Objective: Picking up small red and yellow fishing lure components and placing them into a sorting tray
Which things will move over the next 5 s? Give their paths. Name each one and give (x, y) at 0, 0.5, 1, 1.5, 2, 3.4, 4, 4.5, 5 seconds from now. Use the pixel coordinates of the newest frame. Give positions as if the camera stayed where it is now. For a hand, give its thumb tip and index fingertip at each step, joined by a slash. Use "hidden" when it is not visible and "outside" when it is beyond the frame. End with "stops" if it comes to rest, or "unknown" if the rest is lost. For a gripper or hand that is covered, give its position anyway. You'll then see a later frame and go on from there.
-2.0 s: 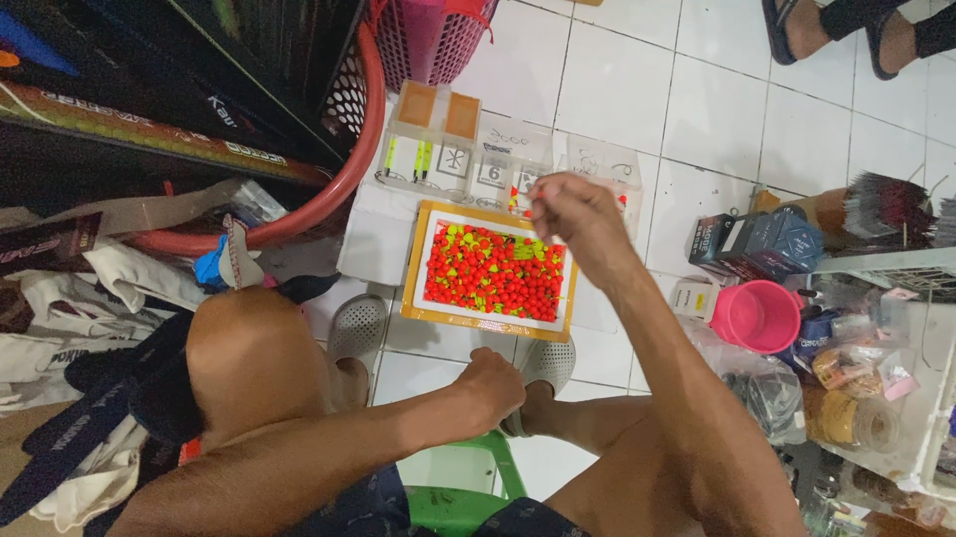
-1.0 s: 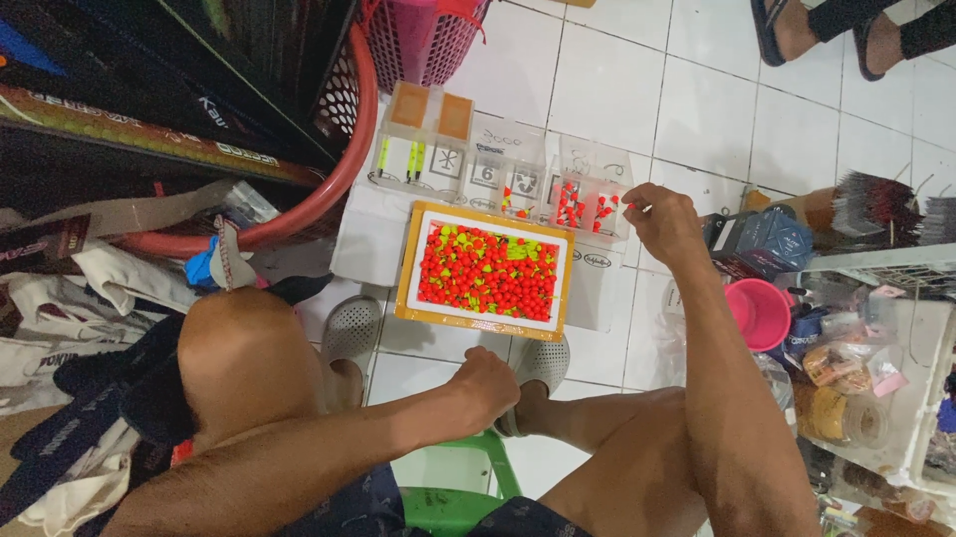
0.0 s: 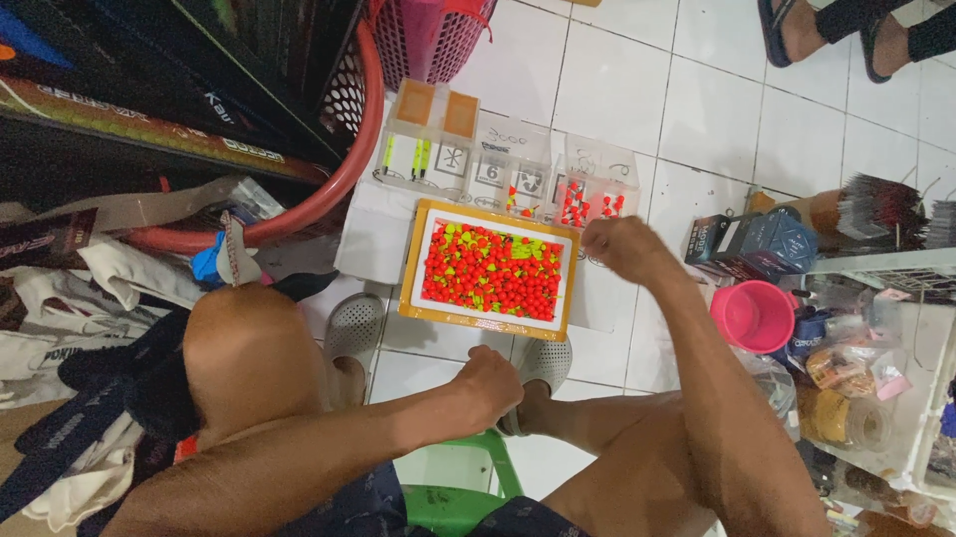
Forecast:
small red and white lure piece: hidden hidden (552, 247) (572, 215) (611, 193) (627, 213) hidden hidden hidden
right hand: (598, 255)/(581, 247) (547, 289)/(542, 278) (563, 246)/(549, 238) (580, 210)/(569, 208) (625, 174)/(611, 184) (643, 221)/(632, 214) (599, 244)/(588, 239) (548, 276)/(541, 261) (560, 258)/(551, 254)

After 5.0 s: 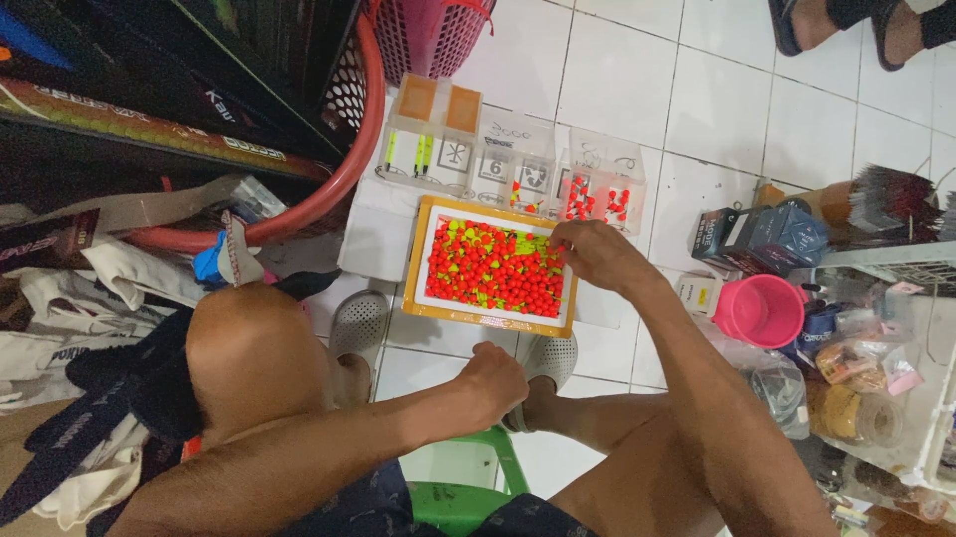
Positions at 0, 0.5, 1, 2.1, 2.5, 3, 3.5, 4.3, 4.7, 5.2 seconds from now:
small red and white lure piece: (554, 251) (585, 214) (603, 211) hidden hidden hidden hidden hidden hidden hidden
small red and white lure piece: hidden hidden hidden hidden hidden hidden hidden (566, 211) (612, 206) (624, 200)
right hand: (564, 254)/(556, 249) (595, 214)/(585, 212) (607, 206)/(598, 203) (593, 223)/(581, 219) (527, 252)/(523, 243) (533, 251)/(530, 249) (537, 246)/(531, 239) (569, 221)/(566, 207) (617, 209)/(615, 197) (638, 215)/(632, 203)

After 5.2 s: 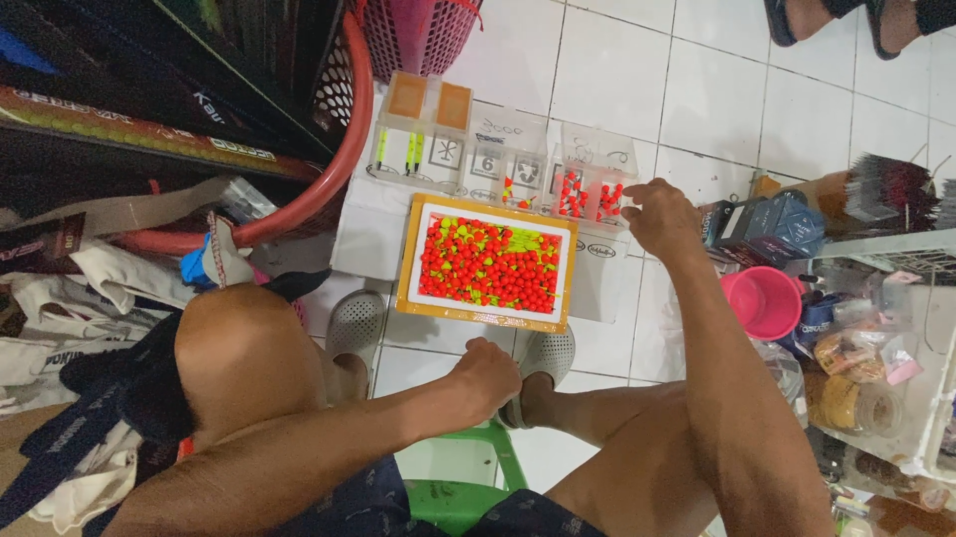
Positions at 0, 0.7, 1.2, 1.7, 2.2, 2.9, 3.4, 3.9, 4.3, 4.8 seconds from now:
yellow lure stem with swivel: hidden hidden hidden hidden hidden (524, 239) (519, 210) (501, 222) (484, 199) (412, 147)
left hand: (473, 389)/(488, 390) (588, 401)/(648, 406) (457, 349)/(459, 345) (454, 357)/(446, 354) (458, 344)/(449, 344) (462, 342)/(456, 344) (460, 345)/(457, 346) (459, 352)/(464, 353) (468, 354)/(472, 356) (475, 356)/(483, 354)
right hand: (631, 209)/(625, 196) (538, 249)/(530, 239) (537, 250)/(530, 245) (537, 250)/(532, 248) (557, 241)/(550, 236) (532, 242)/(527, 240) (527, 220)/(521, 217) (508, 216)/(511, 216) (489, 189)/(490, 188) (419, 139)/(413, 136)

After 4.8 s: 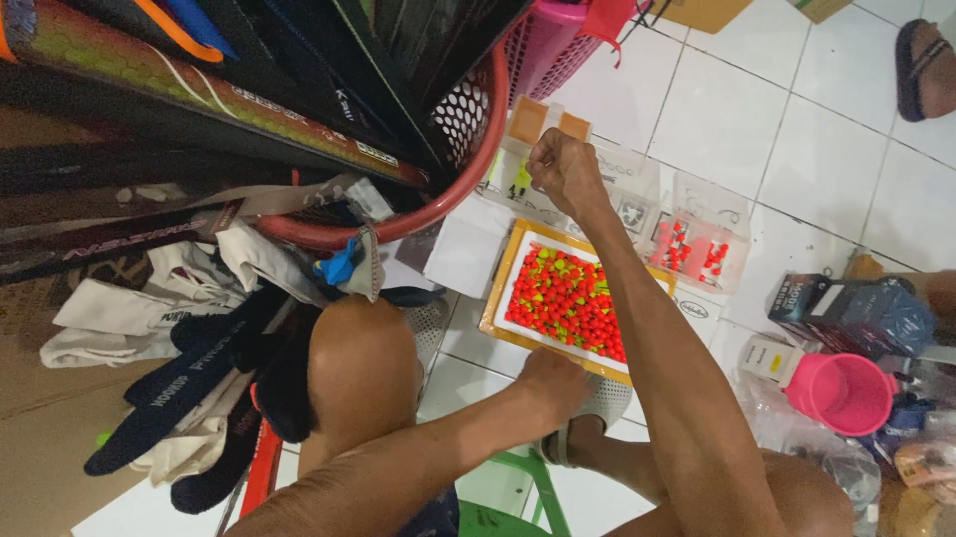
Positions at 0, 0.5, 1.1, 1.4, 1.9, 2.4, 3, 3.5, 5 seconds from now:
yellow lure stem with swivel: hidden hidden hidden hidden hidden (626, 267) (609, 248) (612, 234) (656, 238)
left hand: (554, 396)/(562, 396) (552, 414)/(566, 406) (543, 414)/(542, 420) (543, 406)/(541, 412) (540, 402)/(542, 407) stops
right hand: (535, 168)/(531, 165) (530, 151)/(527, 146) (647, 297)/(641, 296) (632, 302)/(626, 296) (637, 301)/(637, 300) (650, 280)/(643, 276) (627, 252)/(613, 250) (617, 240)/(606, 229) (668, 227)/(664, 211)

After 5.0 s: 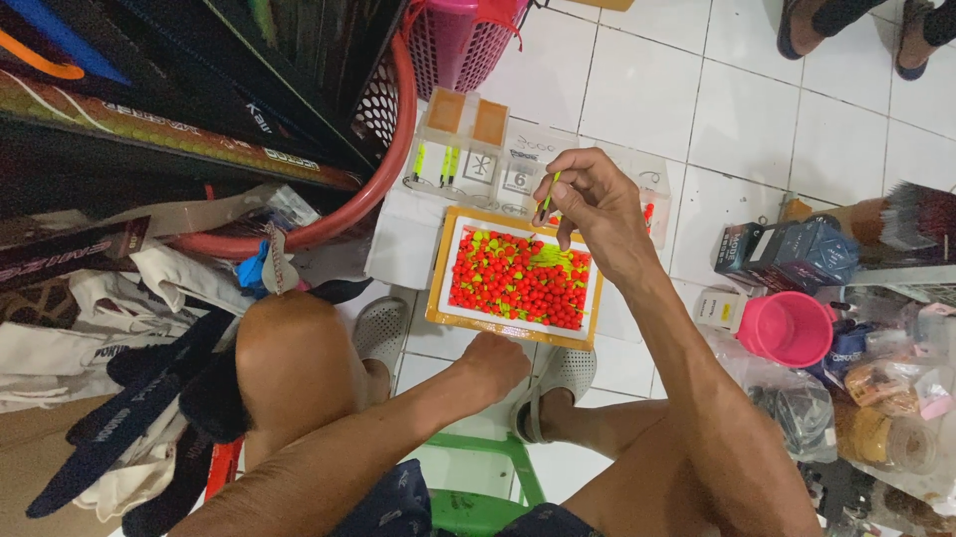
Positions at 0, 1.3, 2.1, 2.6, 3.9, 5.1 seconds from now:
yellow lure stem with swivel: (548, 195) (441, 140) hidden hidden hidden hidden
left hand: (496, 377)/(501, 380) (508, 398)/(517, 392) (495, 380)/(496, 387) (495, 376)/(497, 380) (498, 366)/(505, 367) (545, 280)/(552, 289)
right hand: (556, 183)/(552, 169) (444, 148)/(440, 132) (584, 262)/(581, 260) (558, 267)/(559, 266) (586, 253)/(577, 249) (543, 222)/(542, 218)

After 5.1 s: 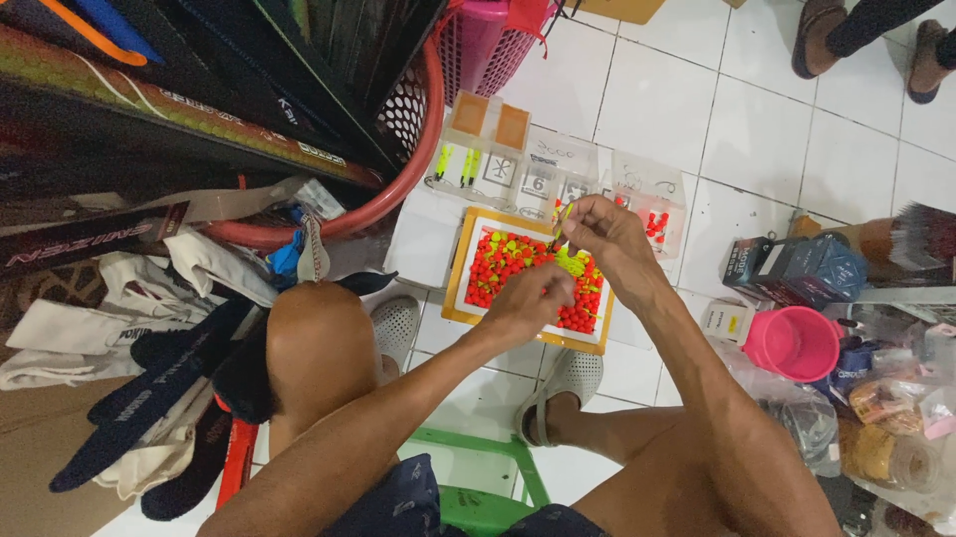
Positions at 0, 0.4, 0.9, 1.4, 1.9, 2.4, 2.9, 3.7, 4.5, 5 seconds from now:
yellow lure stem with swivel: (563, 222) (554, 218) (538, 188) (475, 151) (463, 165) stops
yellow lure stem with swivel: hidden hidden hidden hidden hidden hidden hidden hidden (568, 265) (556, 247)
left hand: (566, 281)/(572, 290) (579, 330)/(582, 329) (579, 347)/(571, 357) (569, 363)/(556, 369) (556, 369)/(538, 378) (507, 374)/(506, 378) (511, 365)/(514, 369) (509, 363)/(514, 365) (557, 276)/(559, 255) (555, 267)/(556, 287)
right hand: (567, 224)/(566, 220) (555, 219)/(558, 194) (541, 187)/(545, 165) (475, 150)/(474, 133) (550, 179)/(545, 167) (599, 266)/(594, 263) (574, 270)/(569, 265) (592, 264)/(585, 261) (593, 258)/(577, 260) (558, 256)/(557, 238)

